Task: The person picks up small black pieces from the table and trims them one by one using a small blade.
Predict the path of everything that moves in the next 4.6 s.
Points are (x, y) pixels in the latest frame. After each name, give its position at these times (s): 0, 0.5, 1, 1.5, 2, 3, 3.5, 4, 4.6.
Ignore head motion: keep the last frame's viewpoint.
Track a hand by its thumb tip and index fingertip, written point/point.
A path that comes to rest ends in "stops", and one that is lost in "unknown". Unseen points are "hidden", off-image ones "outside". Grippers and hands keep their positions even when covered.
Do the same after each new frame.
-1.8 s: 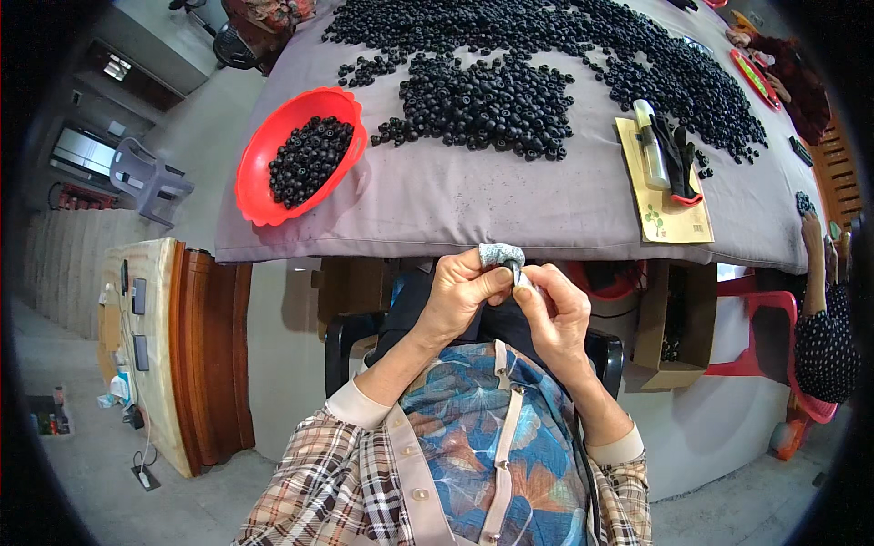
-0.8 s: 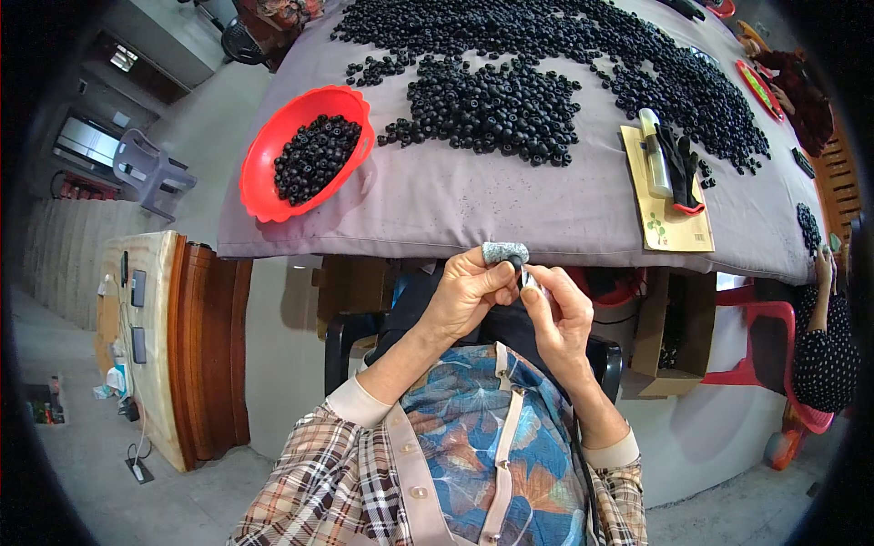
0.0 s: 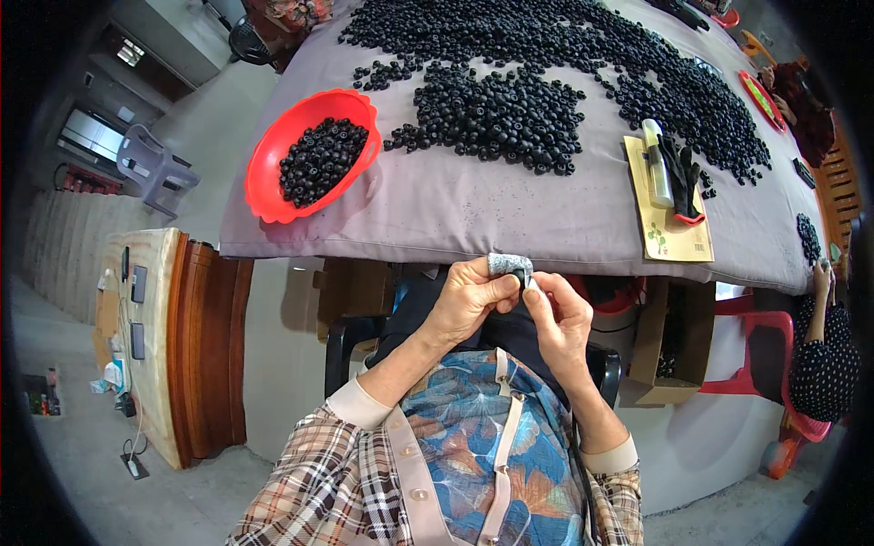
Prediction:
small trimming blade: (529, 280) (557, 280) (553, 283) (540, 283) (542, 284) (558, 288) (544, 291) (551, 291) (524, 285)
small black piece: (519, 274) (540, 282) (523, 279) hidden hidden hidden hidden hidden hidden
left hand: (513, 278)/(523, 272) (532, 285)/(541, 282) (515, 275)/(524, 276) (367, 161)/(361, 156) (440, 149)/(425, 136) (516, 271)/(526, 266) (516, 273)/(523, 271) (511, 268)/(522, 263) (505, 267)/(521, 261)
right hand: (527, 293)/(528, 281) (544, 281)/(549, 292) (532, 284)/(535, 291) (520, 283)/(522, 293) (522, 282)/(525, 292) (536, 282)/(540, 275) (524, 287)/(526, 265) (528, 289)/(534, 282) (519, 299)/(523, 278)

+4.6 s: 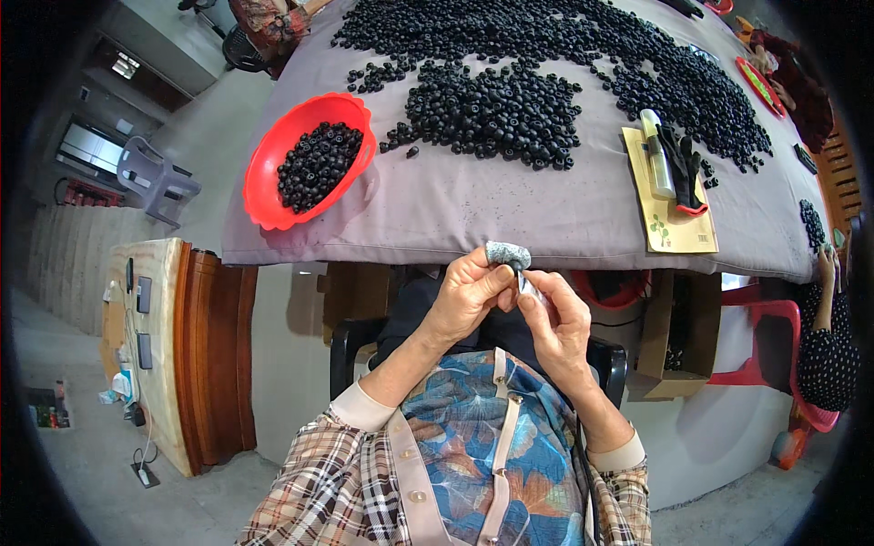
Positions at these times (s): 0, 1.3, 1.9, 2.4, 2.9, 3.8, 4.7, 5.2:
small trimming blade: (526, 284) (525, 282) (527, 275) (551, 277) (546, 297) (538, 298) (544, 294) (547, 303)
small black piece: (412, 152) (412, 152) (412, 152) (412, 152) (412, 152) hidden (490, 227) (521, 282)
left hand: (506, 266)/(522, 259) (510, 269)/(522, 271) (513, 271)/(527, 268) (503, 256)/(520, 258) (518, 262)/(525, 285) (419, 172)/(410, 154) (494, 231)/(493, 216) (516, 287)/(523, 280)
right hand: (521, 298)/(524, 276) (524, 292)/(522, 280) (525, 282)/(522, 273) (534, 281)/(535, 272) (536, 288)/(538, 269) (520, 295)/(523, 281) stops

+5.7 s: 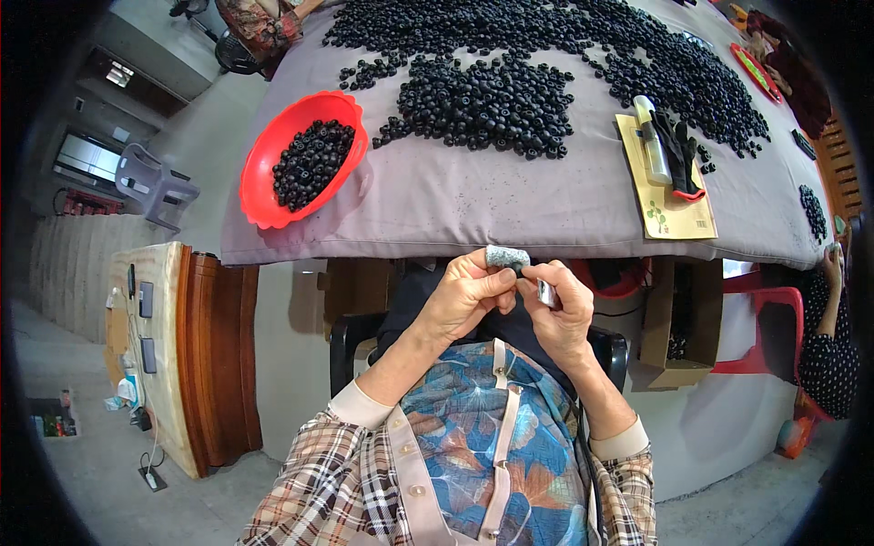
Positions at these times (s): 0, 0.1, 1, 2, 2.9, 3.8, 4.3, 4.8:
small trimming blade: (546, 292) (538, 285) (521, 276) (519, 278) (520, 273) (537, 291) stops
left hand: (510, 270)/(521, 264) (507, 264)/(516, 256) (501, 263)/(513, 251) (503, 270)/(514, 260) (509, 272)/(519, 264) (509, 259)/(524, 269) (348, 162)/(343, 154) (404, 154)/(399, 131)

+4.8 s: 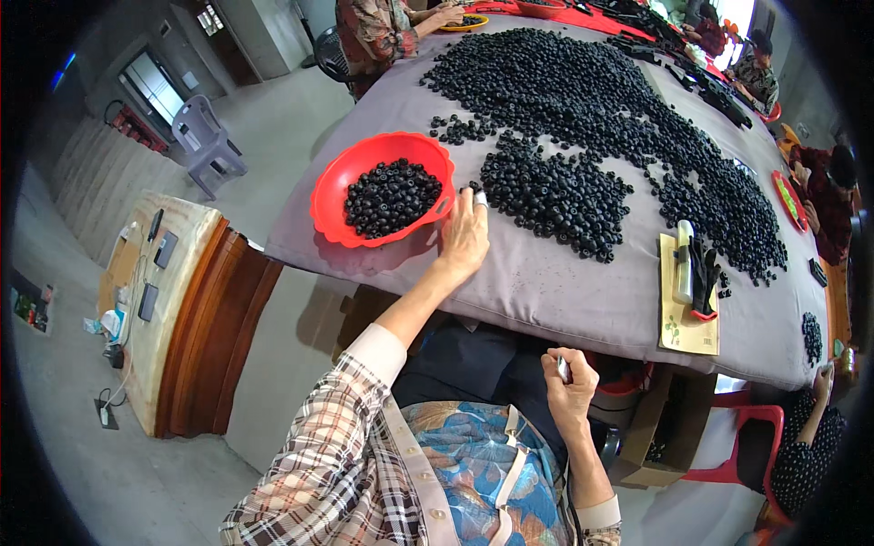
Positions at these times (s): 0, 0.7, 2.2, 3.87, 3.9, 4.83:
left hand: (474, 218)/(477, 196) (486, 249)/(484, 233) (547, 340)/(554, 334) (545, 340)/(556, 335) stops

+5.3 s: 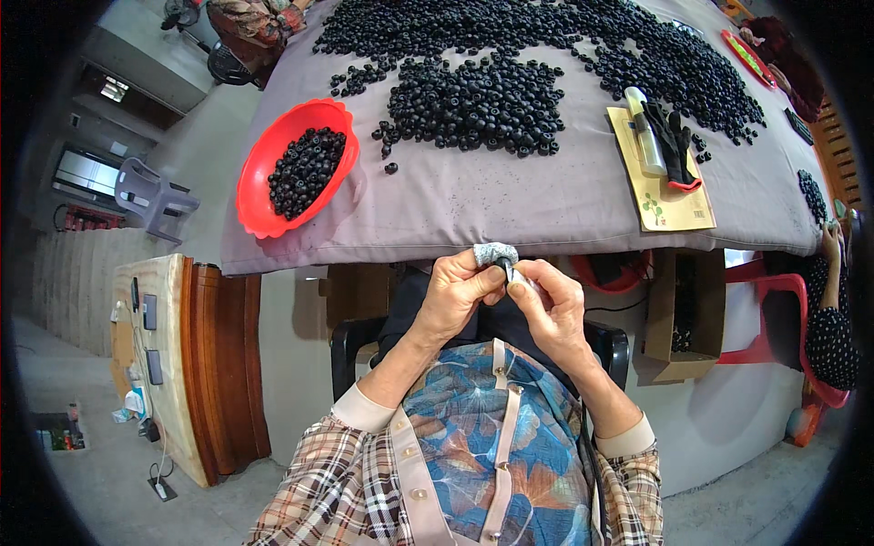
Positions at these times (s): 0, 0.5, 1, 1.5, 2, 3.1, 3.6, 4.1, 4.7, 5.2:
small trimming blade: (515, 276) (518, 271) (520, 267) (542, 263) (544, 261) (521, 274) (522, 273) (558, 252) (553, 251) (524, 268)
small black piece: (503, 265) (502, 264) (504, 260) (525, 268) (517, 263) hidden hidden hidden hidden hidden
small black piece: (391, 168) (391, 168) (391, 168) (391, 168) (391, 168) hidden (404, 162) (531, 262) (528, 264) (513, 254)
left hand: (500, 269)/(511, 262) (500, 268)/(512, 260) (500, 265)/(512, 258) (518, 275)/(529, 268) (505, 265)/(517, 266) (389, 178)/(384, 168) (406, 170)/(398, 163) (519, 261)/(530, 264) (520, 271)/(530, 261) (507, 256)/(518, 247)

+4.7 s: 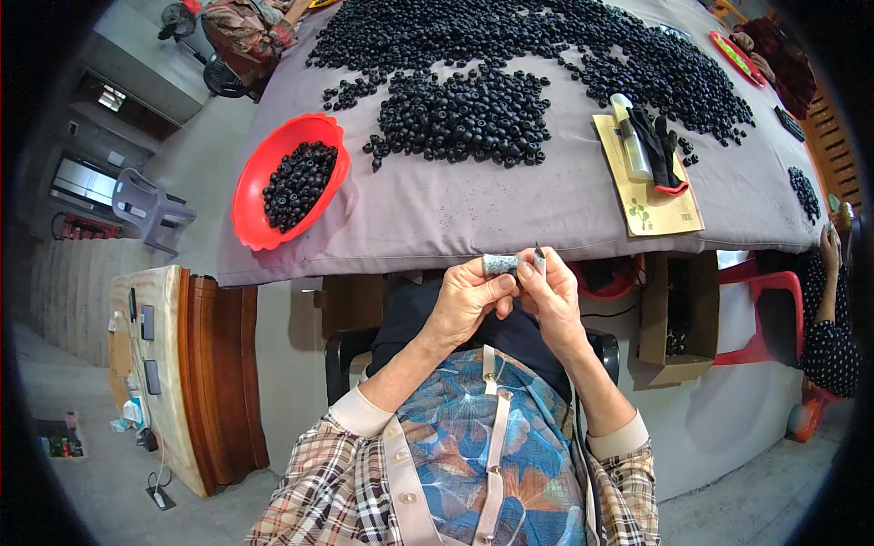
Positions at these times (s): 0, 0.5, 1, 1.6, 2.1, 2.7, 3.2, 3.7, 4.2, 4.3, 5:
small trimming blade: (539, 259) (511, 277) (510, 278) (507, 278) (506, 279) (505, 284) (506, 282) (514, 269) (536, 268) stops
small black piece: (516, 273) (500, 264) (499, 263) (496, 264) (494, 267) (493, 272) (493, 273) (498, 266) (513, 276) (512, 277) hidden
left hand: (508, 279)/(517, 270) (494, 265)/(505, 256) (494, 267)/(506, 256) (492, 268)/(506, 259) (490, 269)/(503, 262) (492, 276)/(502, 270) (494, 277)/(503, 270) (495, 272)/(505, 264) (511, 283)/(521, 272) (508, 282)/(519, 272) (338, 184)/(335, 176)
right hand: (524, 266)/(521, 265) (508, 288)/(514, 272) (507, 289)/(513, 270) (507, 290)/(512, 272) (505, 291)/(505, 277) (503, 294)/(502, 284) (502, 293)/(503, 284) (516, 278)/(509, 273) (518, 270)/(520, 277) (519, 271)/(520, 279) (513, 280)/(517, 285)

